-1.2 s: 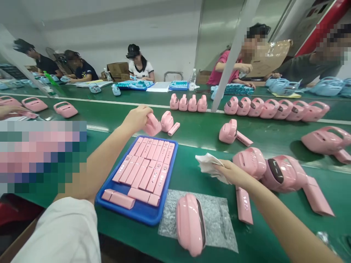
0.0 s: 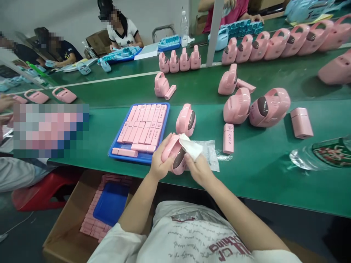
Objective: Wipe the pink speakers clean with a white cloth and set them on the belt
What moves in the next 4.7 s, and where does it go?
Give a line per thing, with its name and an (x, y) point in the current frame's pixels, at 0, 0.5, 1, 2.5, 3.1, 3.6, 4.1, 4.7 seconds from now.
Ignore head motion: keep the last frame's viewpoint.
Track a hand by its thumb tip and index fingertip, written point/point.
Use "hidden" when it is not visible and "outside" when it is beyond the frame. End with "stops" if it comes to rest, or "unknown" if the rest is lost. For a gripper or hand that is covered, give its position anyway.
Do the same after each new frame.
white cloth: (191, 148) (171, 167) (193, 152) (205, 161) (201, 158) (198, 156) (221, 162) (198, 183)
pink speaker with handle: (174, 153) (173, 151) (174, 155) (202, 201) (202, 167) (199, 162) (196, 158) (197, 156)
left hand: (173, 152)/(169, 133) (167, 149)/(172, 138) (168, 152)/(171, 143) (184, 156)/(195, 178) (183, 145)/(192, 143) unknown
right hand: (184, 157)/(180, 142) (177, 168)/(166, 156) (193, 155)/(184, 156) (200, 169)/(197, 176) (210, 150)/(202, 154) (186, 179)/(187, 168) (217, 173)/(218, 152) (205, 162)/(196, 153)

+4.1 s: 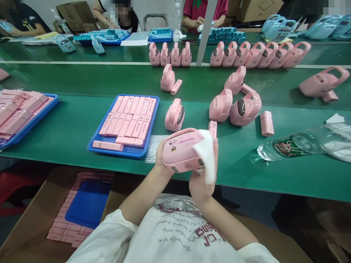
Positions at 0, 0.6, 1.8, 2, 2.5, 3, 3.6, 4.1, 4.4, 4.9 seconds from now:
white cloth: (207, 153) (185, 174) (211, 144) (213, 147) (223, 150) (224, 147) (218, 140) (205, 134) (208, 133) (214, 130)
pink speaker with handle: (175, 115) (175, 115) (175, 115) (175, 115) (175, 115) (175, 115) (175, 115) (175, 115) (175, 115) (182, 135)
pink speaker with handle: (184, 150) (184, 149) (165, 148) (142, 111) (127, 71) (124, 69) (128, 68) stops
pink rectangular microphone: (213, 129) (213, 129) (211, 128) (211, 128) (215, 132) (218, 128) (157, 70) (137, 80) (150, 79) (150, 79)
left hand: (176, 134)/(191, 130) (175, 145)/(182, 140) (163, 157)/(167, 149) (142, 117)/(145, 111) (133, 61)/(129, 59) (137, 48)/(132, 39) (157, 79)/(152, 77) (147, 73)/(143, 71) (168, 93)/(165, 87) (178, 122)/(183, 112)
right hand: (203, 163)/(204, 145) (192, 155)/(184, 147) (204, 137)/(216, 127) (208, 139)/(216, 127) (216, 139)/(218, 134) (220, 135)/(221, 129) (218, 126)/(209, 124) (211, 128)/(204, 128) (214, 129)/(210, 128) (219, 125)/(213, 125)

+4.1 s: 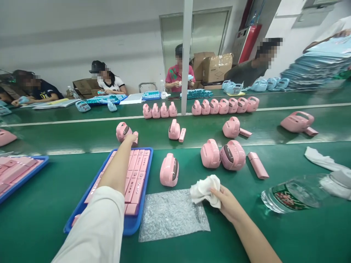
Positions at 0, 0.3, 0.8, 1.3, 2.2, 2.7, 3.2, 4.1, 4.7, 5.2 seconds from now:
white cloth: (206, 191) (209, 189) (214, 184) (188, 186) (198, 178) (199, 182) (203, 183) (206, 178) (209, 177) (186, 202)
pink speaker with handle: (169, 170) (169, 170) (183, 195) (180, 199) (184, 194) (185, 201) (195, 207) (199, 200) (199, 200) (193, 184)
pink rectangular microphone: (135, 138) (146, 140) stops
left hand: (144, 131)/(140, 129) (163, 150)/(160, 143) (176, 181)/(179, 168) (175, 171)/(184, 172) (176, 176)/(177, 174) (175, 180)/(176, 177) (179, 177)/(182, 179) (200, 215)/(191, 180) (203, 221)/(191, 183) (196, 202)/(184, 178)
right hand: (210, 184)/(203, 181) (213, 185)/(209, 181) (216, 180)/(211, 177) (186, 201)/(181, 183) (198, 179)/(188, 177) (198, 188)/(190, 191) (199, 185)/(193, 185) (219, 183)/(201, 178) (213, 185)/(202, 176) (199, 211)/(189, 191)

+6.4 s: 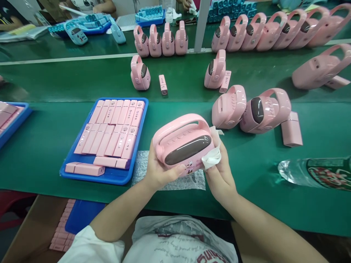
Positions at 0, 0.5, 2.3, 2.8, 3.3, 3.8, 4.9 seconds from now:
white cloth: (213, 151) (196, 150) hidden (267, 140) (255, 142) (268, 129) (144, 99)
pink speaker with handle: (184, 146) (183, 147) (184, 147) (159, 129) (160, 127) (110, 75) hidden
pink rectangular microphone: (291, 129) (291, 129) (291, 129) (293, 119) (286, 121) (308, 106) (146, 88)
left hand: (187, 167)/(173, 134) (190, 162)/(180, 136) (181, 164)/(177, 138) (163, 134)/(153, 123) (155, 138)/(151, 132) (101, 79)/(91, 74) unknown
right hand: (206, 162)/(212, 132) (195, 170)/(188, 153) (195, 143)/(192, 149) (286, 132)/(311, 119) (261, 124)/(274, 122) (291, 113)/(292, 107) (137, 93)/(135, 88)

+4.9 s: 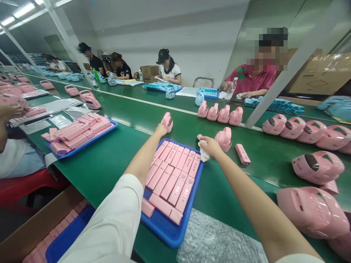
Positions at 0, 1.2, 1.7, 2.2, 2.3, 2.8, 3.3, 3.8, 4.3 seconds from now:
white cloth: (204, 150) (261, 202) (280, 231) outside (324, 261) (290, 251) outside (346, 254) outside
pink rectangular microphone: (201, 138) (184, 134) stops
pink rectangular microphone: (146, 207) (145, 212) outside outside (310, 257) (292, 247) (301, 260) (289, 248) (249, 215)
right hand: (201, 145)/(198, 139) (266, 209)/(265, 201) (286, 249)/(269, 240) outside/(295, 257) outside/(293, 253) outside/(285, 238) outside outside/(341, 254) outside

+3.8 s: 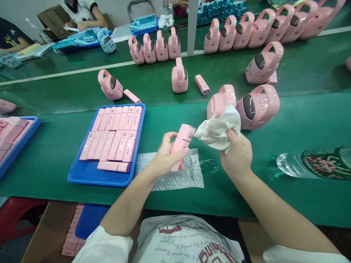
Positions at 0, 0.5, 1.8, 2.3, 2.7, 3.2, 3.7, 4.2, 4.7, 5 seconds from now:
white cloth: (218, 129) (227, 124) (223, 122) (182, 165) (199, 147) (216, 128) (217, 131) (208, 137) (187, 184) (194, 193)
pink rectangular microphone: (182, 147) (169, 140) (202, 146) (196, 143) (191, 141) (202, 147) (217, 155) stops
pink rectangular microphone: (114, 167) (114, 167) (114, 167) (114, 167) (114, 167) (114, 167) (116, 169) (115, 167) (191, 151) (200, 150)
left hand: (190, 150)/(182, 137) (171, 139)/(159, 142) (173, 132)/(203, 145) unknown
right hand: (227, 130)/(218, 131) (234, 125)/(229, 136) (228, 135)/(208, 134) (192, 172)/(180, 159) unknown

